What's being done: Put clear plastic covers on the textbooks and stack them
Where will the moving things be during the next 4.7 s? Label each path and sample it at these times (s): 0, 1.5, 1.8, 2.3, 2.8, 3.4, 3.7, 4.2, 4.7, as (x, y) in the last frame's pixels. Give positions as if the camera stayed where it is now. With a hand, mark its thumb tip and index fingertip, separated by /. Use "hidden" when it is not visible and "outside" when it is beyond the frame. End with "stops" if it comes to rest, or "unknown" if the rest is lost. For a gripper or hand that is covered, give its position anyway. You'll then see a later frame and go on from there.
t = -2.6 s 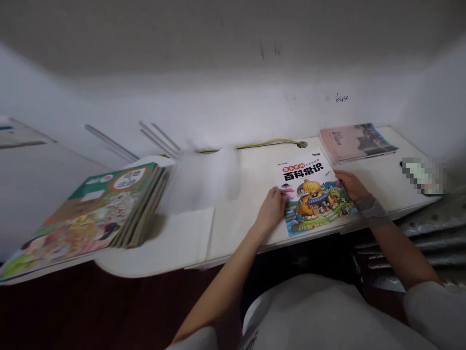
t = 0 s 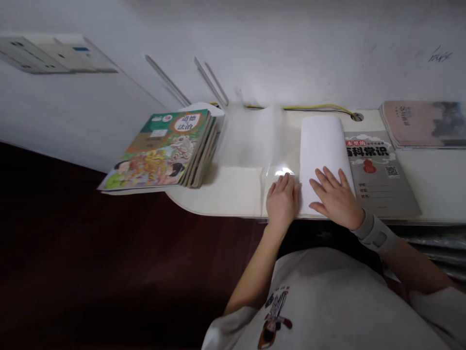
white cartoon encyclopedia book: (353, 172) (349, 175) (349, 174) (347, 174) (345, 175) (343, 175) (344, 176) (342, 176) (340, 176)
left hand: (296, 187)/(294, 177) (296, 188)/(295, 180) (349, 221)/(353, 203) (339, 215)/(346, 201) (331, 216)/(337, 202) (333, 208)/(345, 192) (339, 215)/(346, 200) (329, 215)/(336, 200) (321, 215)/(327, 200)
right hand: (312, 204)/(308, 183) (309, 145)/(315, 132) (312, 125)/(315, 119) (325, 149)/(327, 132) (322, 155)/(318, 137) (321, 153)/(321, 133) (319, 155)/(319, 136) (316, 157)/(317, 137) (315, 157)/(317, 137)

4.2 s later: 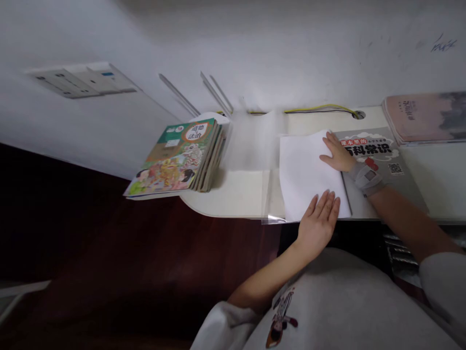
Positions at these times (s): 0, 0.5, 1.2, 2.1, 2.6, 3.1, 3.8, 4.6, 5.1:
white cartoon encyclopedia book: (344, 175) (342, 176) (340, 175) (340, 175) (358, 176) (372, 176) (349, 182) (352, 188) (345, 181)
clear plastic book cover: (336, 176) (334, 177) (333, 177) (335, 178) (364, 174) (387, 171) (352, 180) (352, 186) (345, 180)
left hand: (331, 215)/(338, 200) (323, 215)/(329, 200) (343, 216)/(348, 202) (259, 182)/(258, 191) unknown
right hand: (318, 157)/(319, 137) (317, 157)/(318, 138) (315, 155)/(317, 139) (331, 162)/(330, 149) unknown

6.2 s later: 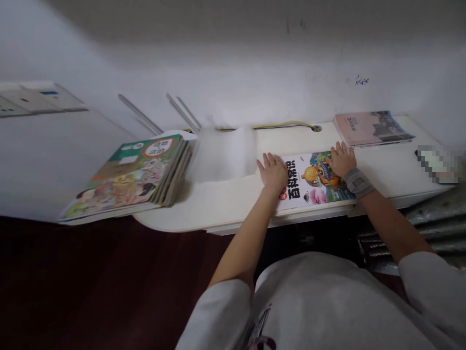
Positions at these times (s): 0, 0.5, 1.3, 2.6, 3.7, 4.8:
white cartoon encyclopedia book: (313, 182) (308, 180) (308, 181) (312, 180) (307, 179) (361, 139)
clear plastic book cover: (312, 182) (308, 180) (308, 181) (312, 180) (307, 179) (361, 139)
left hand: (286, 165)/(277, 156) (307, 166)/(303, 155) (267, 162)/(265, 158) (272, 163)/(267, 167) (267, 174)/(268, 181) (329, 149)/(324, 135)
right hand: (326, 156)/(330, 148) (303, 158)/(302, 155) (331, 157)/(333, 150) (329, 150)/(336, 154) (333, 152)/(334, 156) (379, 123)/(379, 120)

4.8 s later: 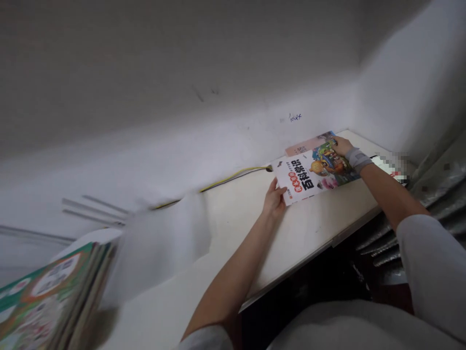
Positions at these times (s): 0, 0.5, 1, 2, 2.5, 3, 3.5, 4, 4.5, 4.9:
white cartoon encyclopedia book: (315, 171) (317, 152) stops
clear plastic book cover: (315, 171) (317, 152) stops
clear plastic book cover: hidden hidden hidden (169, 239) (232, 194) (264, 226) stops
green illustrated textbook: (40, 301) (40, 301) (40, 301) (40, 301) (40, 301) (40, 301) outside outside outside (217, 236)
left hand: (288, 190)/(280, 175) (303, 166)/(296, 158) (301, 165)/(296, 157) (184, 246)/(192, 247) (190, 275)/(215, 254) (120, 327)/(110, 313) outside/(39, 348) (70, 333)/(55, 336) outside (184, 268)/(186, 246)
right hand: (329, 144)/(328, 141) (334, 152)/(336, 147) (336, 160)/(337, 160) (286, 216)/(281, 207) (298, 207)/(293, 185) (298, 253)/(292, 235) (271, 288)/(261, 263) (272, 285)/(262, 261) (271, 279)/(261, 256) (285, 261)/(280, 239)

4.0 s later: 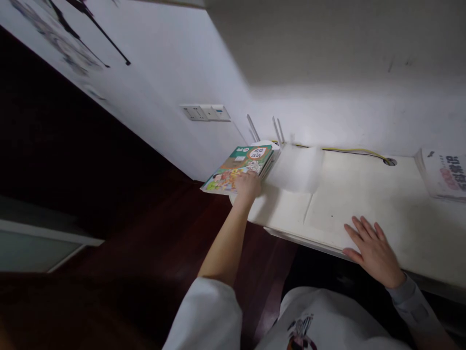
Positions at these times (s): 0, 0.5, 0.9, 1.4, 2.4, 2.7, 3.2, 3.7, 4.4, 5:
green illustrated textbook: (239, 168) (238, 131) (326, 184) (329, 198) (332, 195) (340, 200) (334, 202) (339, 203) stops
left hand: (254, 179)/(249, 176) (227, 146)/(225, 143) (313, 188)/(312, 176) (313, 198)/(309, 187) (346, 217)/(324, 185) (374, 222)/(391, 214) (380, 229)/(389, 222) (394, 235)/(403, 229) (397, 238)/(404, 235) (380, 233)/(390, 222)
right hand: (345, 249)/(345, 227) (349, 245)/(351, 223) (364, 244)/(368, 223) (364, 245)/(367, 227) (348, 233)/(347, 221) (397, 227)/(406, 215) (404, 229)/(402, 220) (409, 231)/(406, 221) (411, 230)/(406, 218) (409, 229)/(402, 221)

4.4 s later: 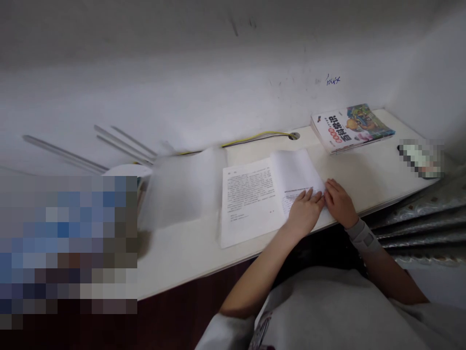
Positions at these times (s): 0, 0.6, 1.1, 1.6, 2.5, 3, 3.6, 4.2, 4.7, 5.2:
clear plastic book cover: (281, 195) (280, 195) (285, 194) (284, 191) (281, 200) (284, 200) (284, 200) (289, 196) (292, 196) (295, 195)
green illustrated textbook: (271, 199) (272, 197) (277, 195) (278, 191) (272, 201) (276, 201) (279, 200) (280, 198) (283, 197) (286, 196)
left hand: (319, 205)/(324, 198) (306, 209)/(310, 194) (311, 208)/(316, 196) (238, 211)/(228, 199) (229, 227)/(217, 215) (234, 226)/(229, 217) (242, 218)/(235, 216) (237, 214)/(239, 211) (245, 214)/(240, 208) (247, 214)/(241, 207)
right hand: (326, 192)/(321, 183) (323, 193)/(319, 188) (321, 196)/(319, 189) (313, 203)/(314, 190) (304, 216)/(308, 198) (293, 231)/(289, 200) (288, 242)/(287, 203) (299, 211)/(305, 187) (296, 215)/(301, 190) (298, 214)/(303, 191)

